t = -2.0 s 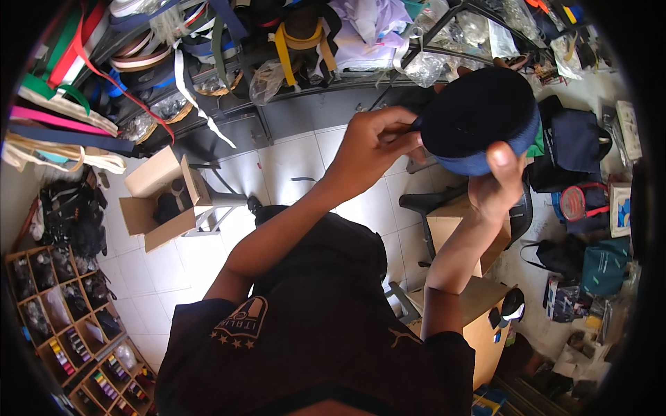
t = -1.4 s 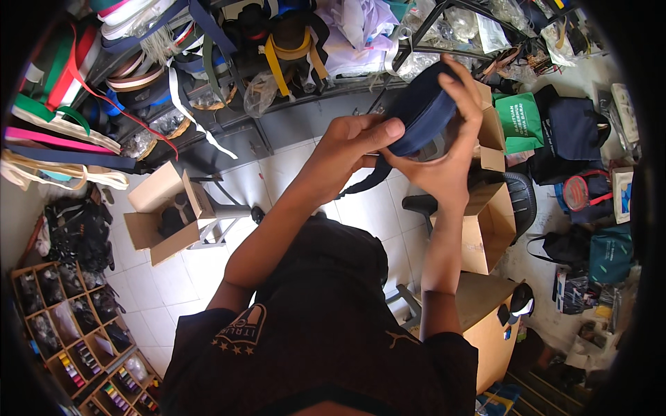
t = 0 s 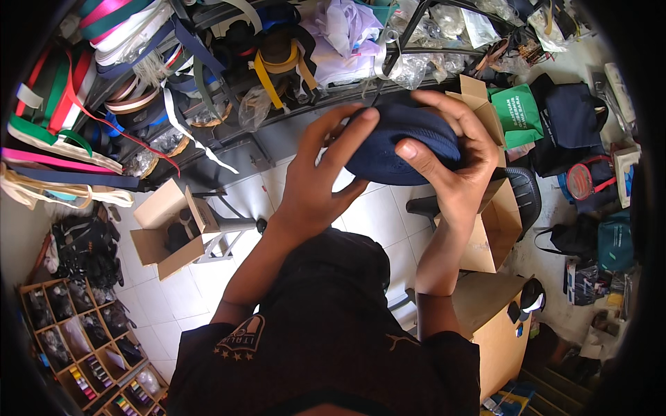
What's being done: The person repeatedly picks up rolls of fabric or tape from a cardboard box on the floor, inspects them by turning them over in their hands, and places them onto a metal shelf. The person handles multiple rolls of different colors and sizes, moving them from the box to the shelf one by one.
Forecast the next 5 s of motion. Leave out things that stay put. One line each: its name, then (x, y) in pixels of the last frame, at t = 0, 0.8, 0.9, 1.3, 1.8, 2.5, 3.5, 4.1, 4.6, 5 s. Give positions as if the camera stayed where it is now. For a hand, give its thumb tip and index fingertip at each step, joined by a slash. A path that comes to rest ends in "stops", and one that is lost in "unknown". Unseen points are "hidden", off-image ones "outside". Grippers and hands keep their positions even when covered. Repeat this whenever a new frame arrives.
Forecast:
navy blue webbing roll: (401, 144) (406, 167) (406, 170) (406, 164) (371, 125) (345, 126) (307, 105) (314, 126) (336, 114) (328, 127)
left hand: (364, 177)/(374, 110) (355, 177)/(347, 135) (357, 177)/(350, 136) (358, 162)/(364, 139) (324, 117)/(315, 92) (301, 120)/(301, 99) (280, 111)/(270, 93) (284, 116)/(278, 105) (304, 116)/(300, 98) (308, 119)/(304, 96)
right hand: (394, 143)/(416, 100) (400, 158)/(420, 128) (400, 161)/(418, 131) (419, 139)/(432, 117) (407, 108)/(415, 106) (369, 95)/(376, 85) (329, 89)/(347, 75) (325, 97)/(331, 88) (359, 93)/(369, 85) (323, 104)/(328, 87)

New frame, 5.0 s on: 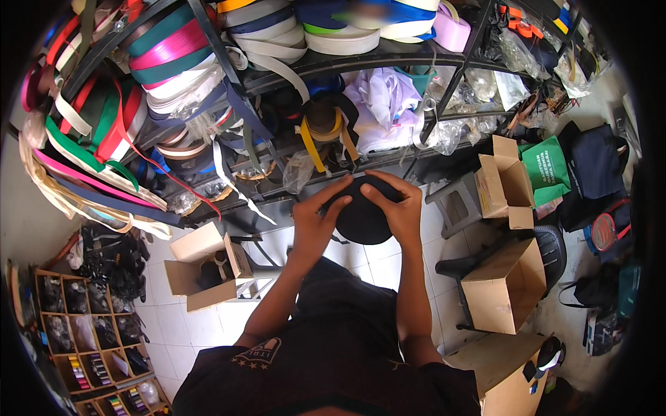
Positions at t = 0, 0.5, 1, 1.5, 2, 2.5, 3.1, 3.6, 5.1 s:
navy blue webbing roll: (366, 210) (367, 203) (369, 215) (374, 211) (365, 228) (378, 214) (371, 227) (380, 214) (353, 224)
left hand: (349, 202)/(347, 179) (343, 195)/(337, 177) (343, 202)/(342, 187) (345, 212)/(344, 189) (340, 211)/(346, 192) (345, 213)/(347, 194) (341, 216)/(345, 203) (345, 224)/(341, 211) (330, 212)/(327, 197)
right hand: (363, 190)/(369, 171) (382, 181)/(385, 168) (381, 187)/(384, 177) (394, 186)/(397, 177) (375, 200)/(376, 190) (401, 186)/(403, 178) (376, 204)/(378, 189) (393, 193)/(397, 180) (376, 206)/(377, 197)

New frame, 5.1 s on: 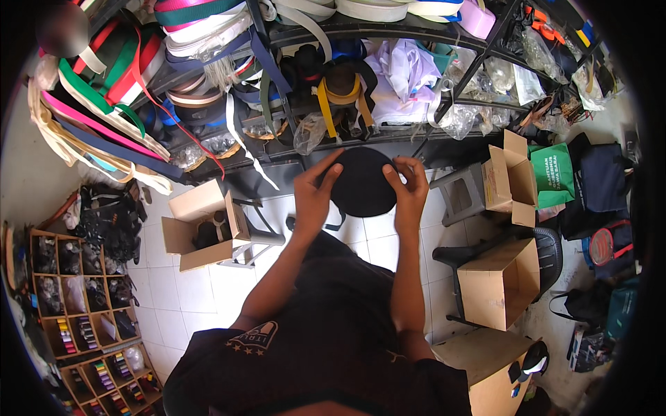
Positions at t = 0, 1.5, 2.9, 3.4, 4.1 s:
navy blue webbing roll: (364, 182) (369, 179) (371, 191) (367, 179) (376, 209)
left hand: (343, 166)/(341, 152) (334, 170)/(340, 154) (336, 186)/(349, 164) (343, 169)/(342, 151) (357, 186)/(364, 176)
right hand: (390, 165)/(391, 158) (393, 163)/(399, 156) (383, 168)/(388, 157) (387, 166)/(396, 162) (377, 178)/(375, 175)

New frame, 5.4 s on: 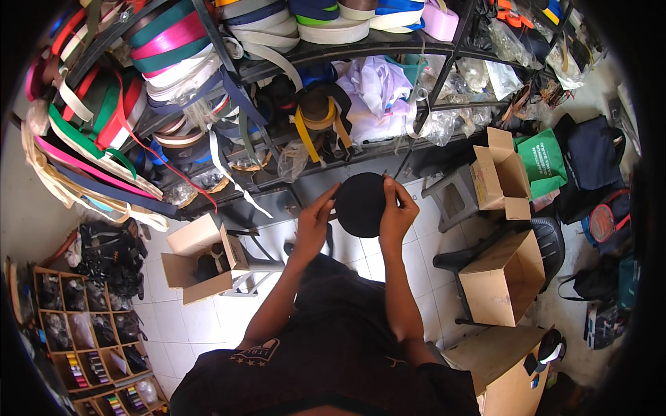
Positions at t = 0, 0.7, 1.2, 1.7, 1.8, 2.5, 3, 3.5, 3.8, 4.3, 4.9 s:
navy blue webbing roll: (365, 205) (361, 202) (360, 221) (363, 213) (362, 211) (354, 235) (352, 220) (343, 214) (346, 210) (339, 111) outside
left hand: (333, 200)/(337, 184) (338, 201)/(336, 184) (339, 205)/(343, 193) (330, 206)/(334, 188) (334, 208)/(335, 190) (329, 216)/(338, 202) (324, 211)/(327, 198) (321, 205)/(320, 195) (323, 197)/(323, 191) (312, 100)/(304, 101) (324, 12)/outside
right hand: (388, 181)/(386, 177) (376, 183)/(383, 176) (367, 195)/(366, 187) (377, 188)/(378, 182) (380, 186)/(381, 180) (356, 202)/(353, 199) (372, 189)/(373, 187) (356, 194)/(360, 187) (350, 192)/(351, 174) (335, 153)/(363, 81) (333, 4)/outside

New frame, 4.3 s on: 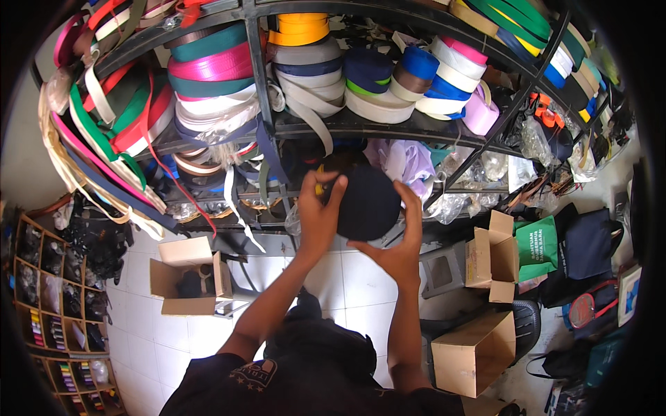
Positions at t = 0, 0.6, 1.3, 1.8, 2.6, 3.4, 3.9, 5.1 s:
navy blue webbing roll: (366, 203) (387, 56) (375, 56) (368, 54) stops
olive green webbing roll: hidden hidden hidden hidden (217, 279) (217, 279) (216, 277) (290, 171)
left hand: (343, 181)/(334, 178) (381, 91)/(352, 50) (382, 79)/(343, 55) (375, 86)/(345, 68) (235, 281)/(236, 283) (227, 290)/(219, 286) (226, 288)/(221, 289) (291, 196)/(286, 178)
right hand: (352, 243)/(398, 182) (391, 85)/(407, 37) (396, 74)/(372, 35) (392, 76)/(376, 32) (268, 262)/(265, 259) (334, 290)/(337, 287) (332, 296)/(335, 294) (289, 212)/(333, 157)

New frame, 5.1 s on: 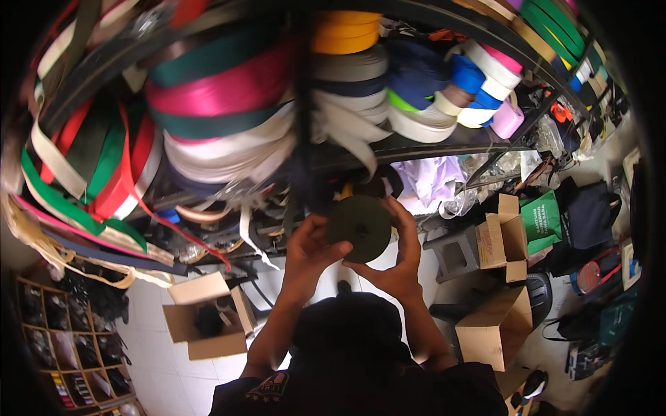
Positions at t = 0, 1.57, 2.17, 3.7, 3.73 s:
left hand: (349, 247)/(334, 222) (287, 292)/(289, 292) (233, 323)/(235, 322) (228, 306)/(213, 305) (227, 305)/(213, 305)
right hand: (346, 263)/(393, 197) (288, 292)/(282, 289) (298, 310)/(296, 305) (404, 322)/(405, 321) (404, 322)/(406, 321)

